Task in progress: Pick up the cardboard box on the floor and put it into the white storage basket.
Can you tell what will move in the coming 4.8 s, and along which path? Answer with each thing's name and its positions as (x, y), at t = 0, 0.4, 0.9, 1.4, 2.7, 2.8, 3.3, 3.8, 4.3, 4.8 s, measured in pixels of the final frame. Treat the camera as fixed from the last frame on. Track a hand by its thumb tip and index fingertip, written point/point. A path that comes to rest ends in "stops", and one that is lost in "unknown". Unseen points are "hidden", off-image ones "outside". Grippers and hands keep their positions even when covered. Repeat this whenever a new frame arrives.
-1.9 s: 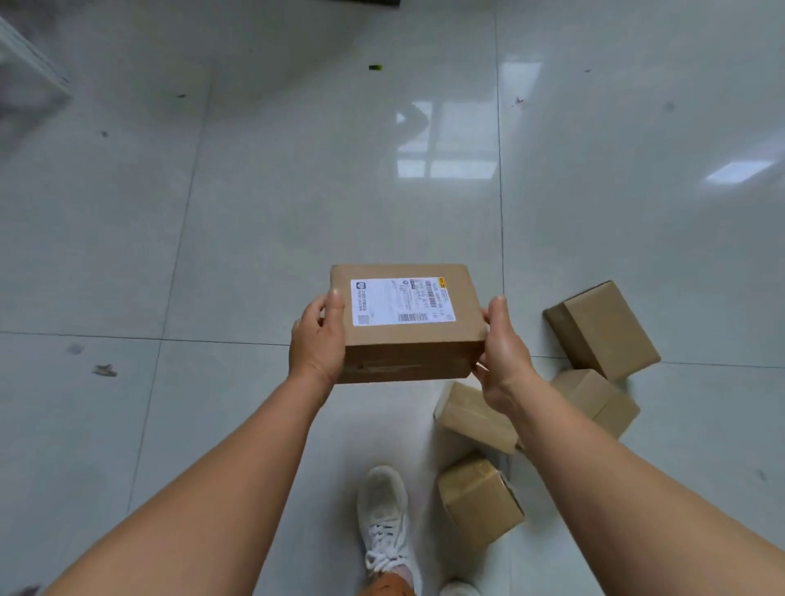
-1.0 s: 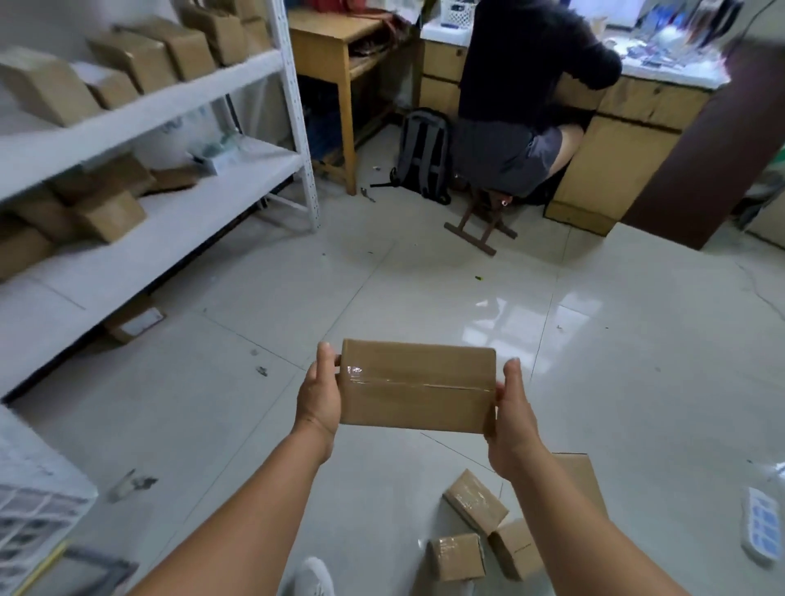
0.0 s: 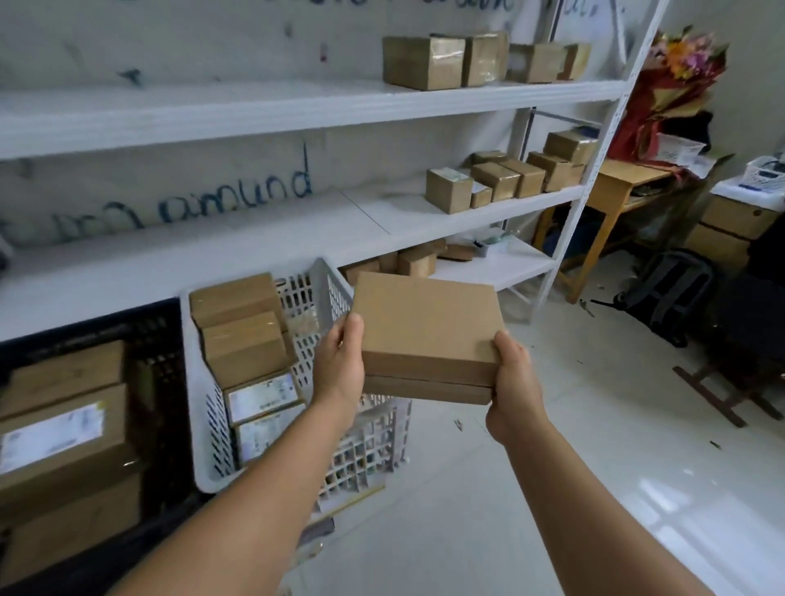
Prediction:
flat cardboard box with shipping label: (427, 337) (323, 334) (318, 357) (335, 359) (322, 339) (322, 334) (319, 330) (321, 336) stops
left hand: (352, 312)/(370, 315) (245, 310)/(240, 313) (292, 311)/(270, 300) (329, 313)/(313, 290) (313, 351)/(316, 330) (319, 338)/(319, 328) (314, 336)/(308, 325) (319, 330)/(307, 329) (365, 344)/(365, 339) (506, 426)/(506, 417)
right hand: (493, 335)/(488, 340) (366, 299)/(364, 309) (351, 345)/(345, 354) (351, 369)/(342, 373) (348, 335)/(336, 346) (343, 332)/(333, 341) (340, 331)/(333, 345) (345, 326)/(328, 339) (403, 357)/(382, 357) (565, 469)/(536, 458)

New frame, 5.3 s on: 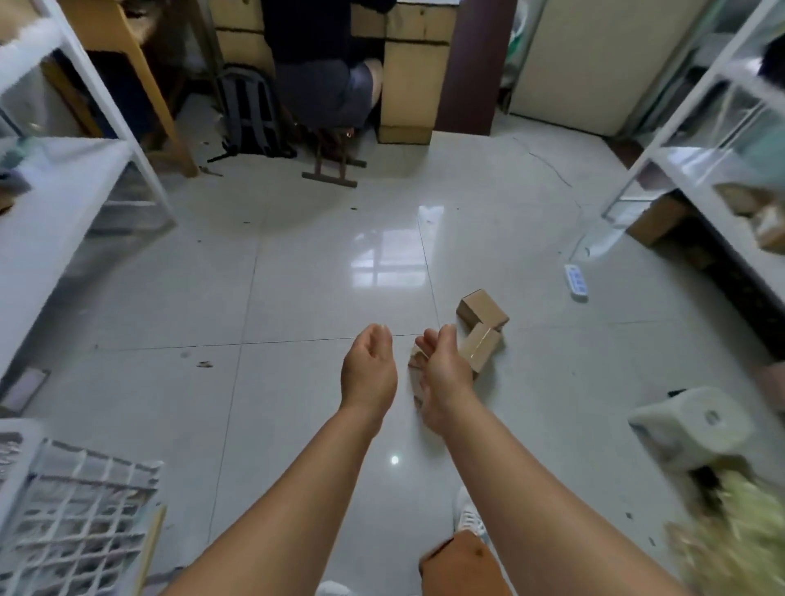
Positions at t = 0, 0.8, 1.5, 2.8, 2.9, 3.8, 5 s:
small taped cardboard box with label: (441, 381) (441, 381) (441, 381) (422, 395) (424, 388) (440, 286) (229, 332)
left hand: (381, 323)/(398, 330) (473, 324)/(472, 330) (441, 361)/(434, 370) (395, 380)/(394, 391) (392, 372)/(393, 386) (386, 275)/(409, 282) (91, 353)/(141, 366)
right hand: (439, 325)/(412, 332) (529, 315)/(511, 327) (465, 355)/(458, 364) (441, 375)/(437, 388) (445, 366)/(436, 381) (481, 268)/(465, 280) (268, 247)/(251, 278)

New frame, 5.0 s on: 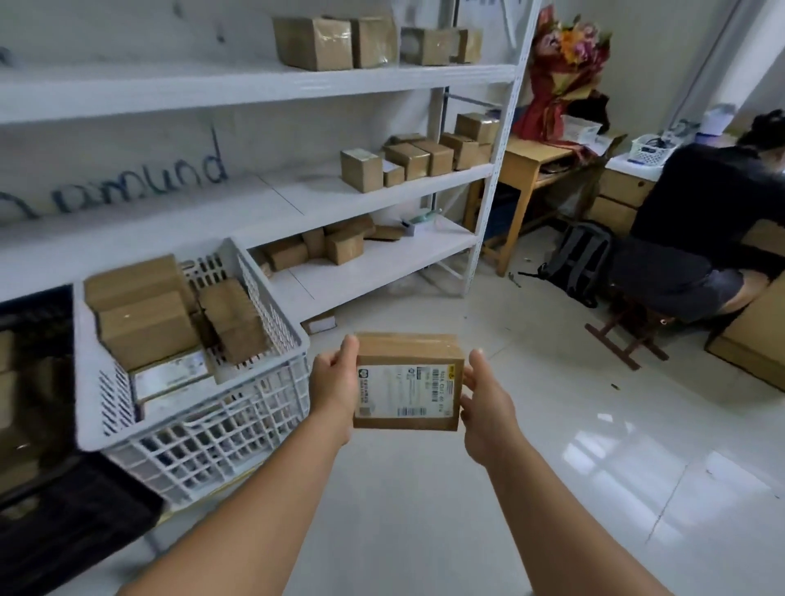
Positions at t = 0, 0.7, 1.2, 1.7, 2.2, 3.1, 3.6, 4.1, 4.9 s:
small taped cardboard box with label: (408, 381) (207, 334) (193, 339) (183, 346) (159, 353) stops
left hand: (352, 334)/(361, 359) (125, 310)/(142, 314) (132, 338)/(122, 334) (165, 342)/(139, 336) (156, 349)/(120, 340) (218, 331)/(220, 323) (375, 388)/(379, 375) (588, 507)/(579, 489) (634, 553)/(621, 543)
right hand: (473, 355)/(449, 364) (238, 301)/(239, 321) (211, 322)/(214, 326) (207, 336)/(207, 333) (186, 338)/(187, 334) (260, 334)/(251, 338) (423, 409)/(422, 408) (663, 560)/(640, 553) outside

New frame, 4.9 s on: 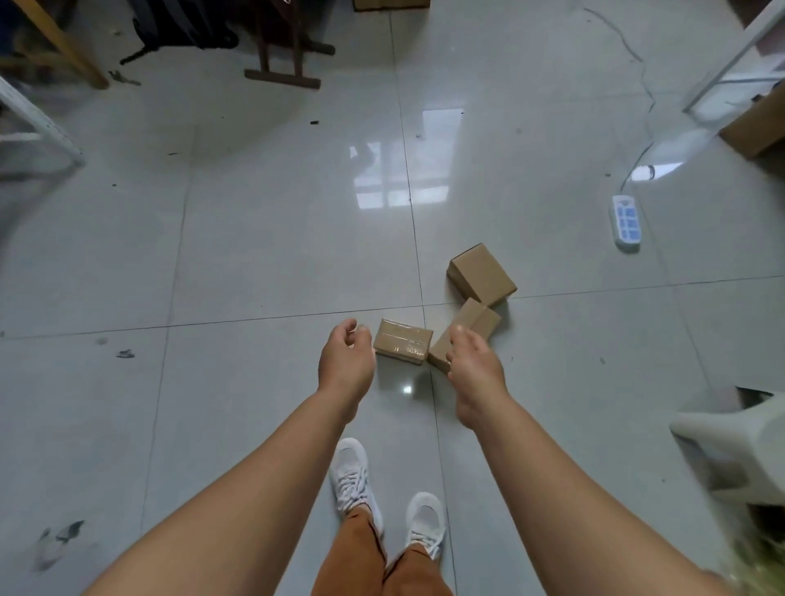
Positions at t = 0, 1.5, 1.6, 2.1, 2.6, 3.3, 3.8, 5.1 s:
small cardboard box with clear tape: (402, 340) (370, 341) (369, 341) (341, 300) (268, 297) outside hidden outside
left hand: (360, 323)/(352, 316) (343, 332)/(350, 336) (336, 328)/(341, 332) (277, 305)/(300, 318) (105, 311)/(194, 320) unknown
right hand: (454, 327)/(447, 331) (389, 325)/(402, 321) (390, 320)/(393, 324) (383, 271)/(372, 283) (354, 231)/(332, 269) outside unknown

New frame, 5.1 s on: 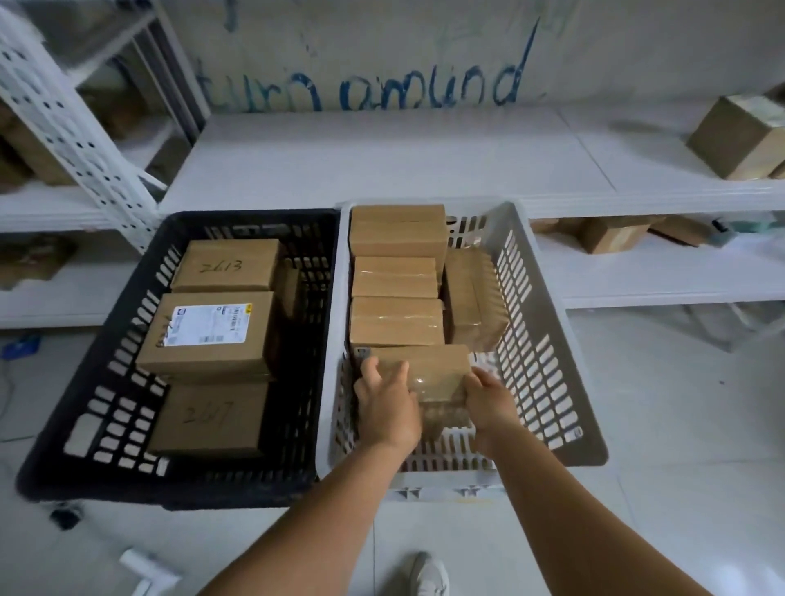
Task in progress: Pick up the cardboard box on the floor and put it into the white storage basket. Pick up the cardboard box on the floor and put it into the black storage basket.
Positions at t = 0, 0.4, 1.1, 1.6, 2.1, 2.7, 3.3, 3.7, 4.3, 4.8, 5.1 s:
small cardboard box with clear tape: (421, 381) (410, 377) (389, 389) stops
left hand: (409, 387)/(404, 355) (378, 393)/(385, 340) (425, 383)/(411, 343) (596, 544)/(589, 486) outside unknown
right hand: (470, 379)/(455, 372) (452, 388)/(446, 375) (479, 377)/(477, 364) outside/(640, 583) outside unknown

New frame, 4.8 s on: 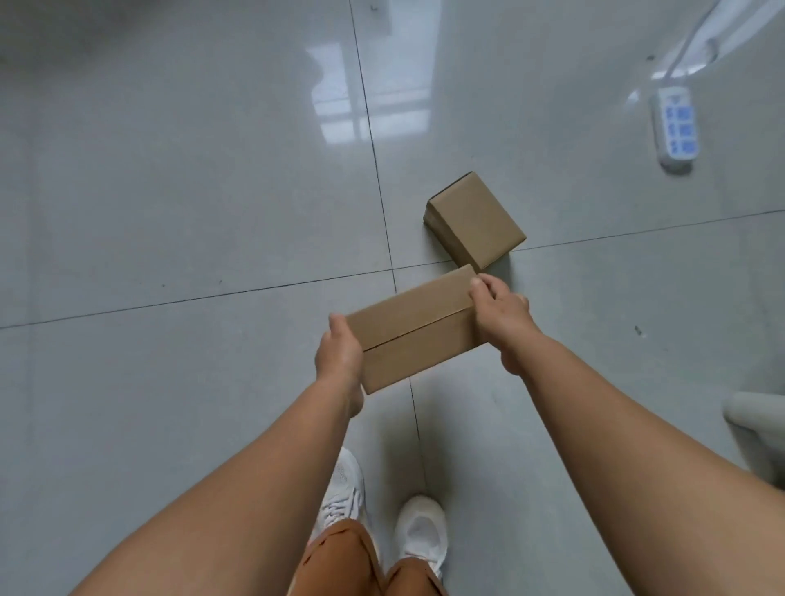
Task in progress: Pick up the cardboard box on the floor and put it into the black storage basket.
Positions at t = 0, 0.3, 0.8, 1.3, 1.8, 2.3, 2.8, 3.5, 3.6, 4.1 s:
cardboard box marked 2612: (415, 328) (386, 281) hidden hidden hidden hidden hidden hidden hidden hidden
left hand: (334, 315)/(354, 328) (229, 278)/(276, 296) unknown
right hand: (477, 276)/(476, 272) (537, 205)/(514, 243) unknown

